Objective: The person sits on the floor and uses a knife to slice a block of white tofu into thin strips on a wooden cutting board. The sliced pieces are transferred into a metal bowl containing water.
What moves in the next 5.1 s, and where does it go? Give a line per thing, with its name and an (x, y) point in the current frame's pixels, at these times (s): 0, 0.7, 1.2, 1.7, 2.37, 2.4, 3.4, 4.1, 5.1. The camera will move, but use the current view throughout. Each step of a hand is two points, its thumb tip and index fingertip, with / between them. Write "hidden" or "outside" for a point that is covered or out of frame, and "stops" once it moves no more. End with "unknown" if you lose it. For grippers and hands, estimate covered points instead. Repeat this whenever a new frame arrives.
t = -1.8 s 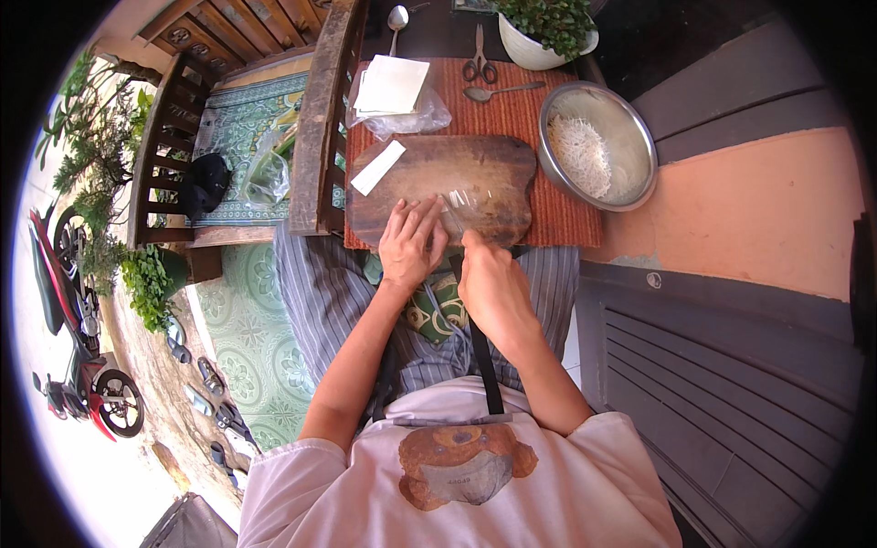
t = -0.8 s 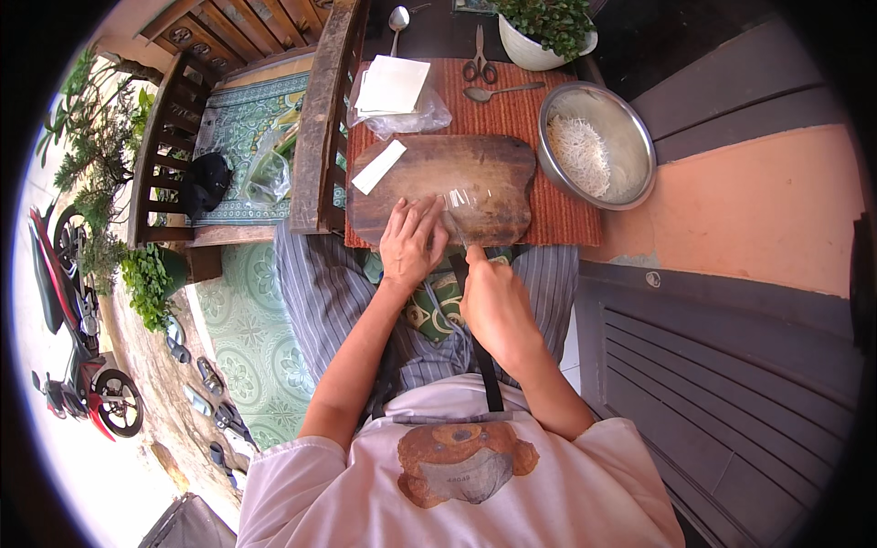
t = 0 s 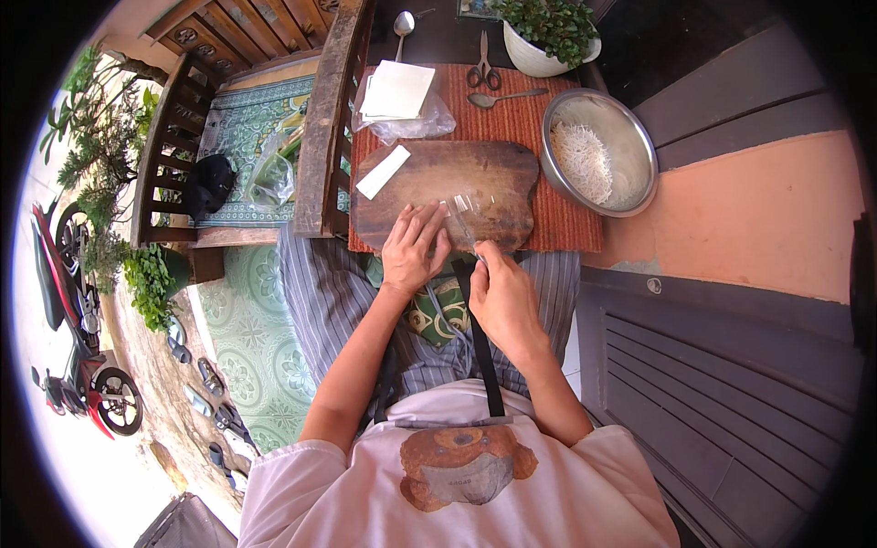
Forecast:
right hand: (477, 267)/(480, 248) (470, 269)/(474, 246) (468, 261)/(468, 254) (471, 275)/(473, 266) (476, 268)/(476, 259) (475, 268)/(475, 259) (469, 268)/(468, 254) (477, 275)/(477, 270) (468, 263)/(468, 251)

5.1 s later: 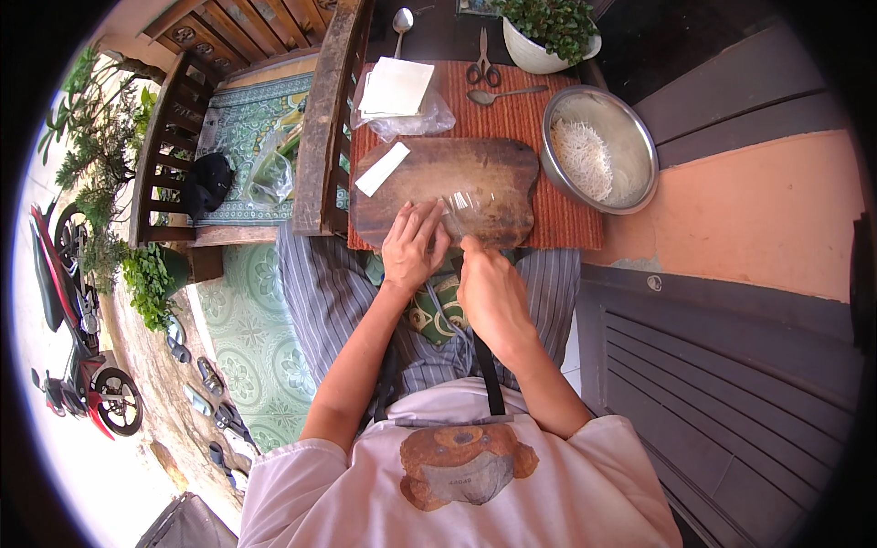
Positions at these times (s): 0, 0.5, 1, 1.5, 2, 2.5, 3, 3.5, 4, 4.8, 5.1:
right hand: (468, 261)/(468, 248) (472, 271)/(471, 260) (479, 268)/(478, 261) (476, 265)/(476, 250) (472, 263)/(471, 250) (474, 266)/(473, 255) (483, 283)/(482, 257) (481, 259)/(481, 248) (475, 270)/(474, 245) (475, 267)/(474, 253) (482, 274)/(481, 261)

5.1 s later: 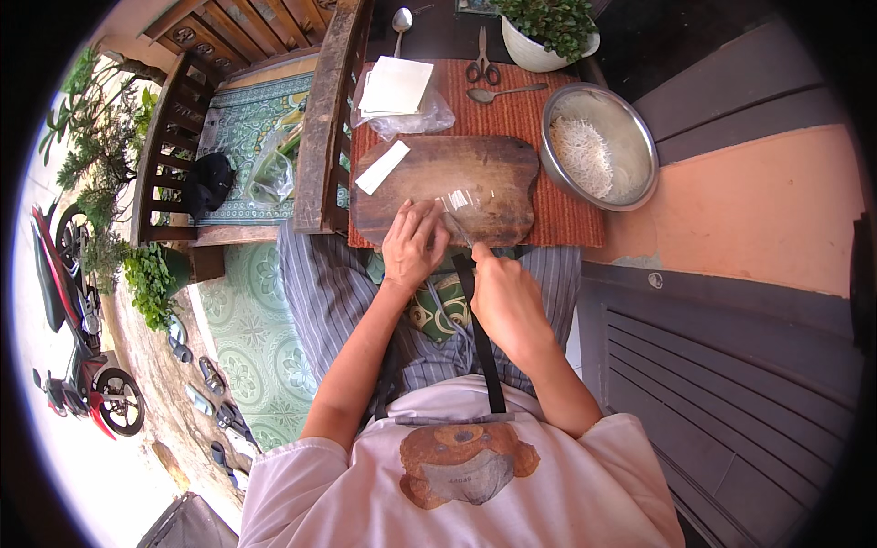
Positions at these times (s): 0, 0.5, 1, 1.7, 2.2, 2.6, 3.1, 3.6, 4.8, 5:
small kitchen knife: (465, 237) (466, 226) (462, 228) (457, 220) (463, 234) (471, 227) (463, 228) (457, 223) (464, 233) (466, 235)
right hand: (482, 272)/(481, 259) (482, 256)/(480, 241) (477, 259)/(476, 244) (473, 250)/(470, 242) (481, 266)/(481, 259) (486, 251)/(483, 244) (476, 258)/(477, 246) (470, 249)/(471, 246) (482, 271)/(484, 252) (477, 260)/(484, 248)

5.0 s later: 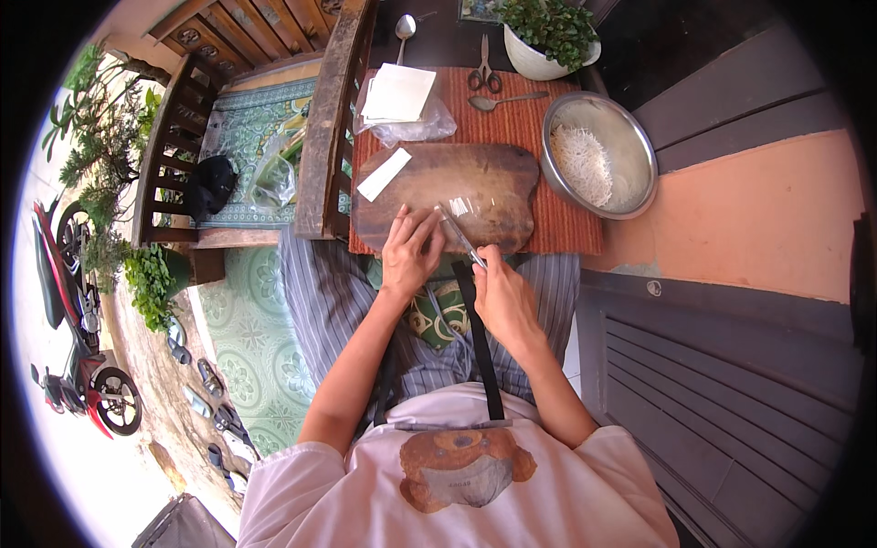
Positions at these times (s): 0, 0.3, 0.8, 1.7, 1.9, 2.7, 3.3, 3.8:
small kitchen knife: (466, 242) (488, 242) (469, 242) (477, 241) (481, 239) (475, 250) stops
small white tofu piece: (437, 208) (442, 208) (441, 209) (455, 218) (461, 223) stops
left hand: (435, 229)/(439, 211) (436, 228)/(441, 211) (437, 231)/(444, 213) (447, 240)/(456, 223) (452, 244)/(460, 226) stops
right hand: (477, 267)/(484, 255) (493, 263)/(502, 254) (481, 267)/(491, 268) (484, 266)/(492, 270) (485, 268)/(494, 267) (475, 278)/(486, 280) (474, 281)/(486, 285) (474, 293)/(484, 290)

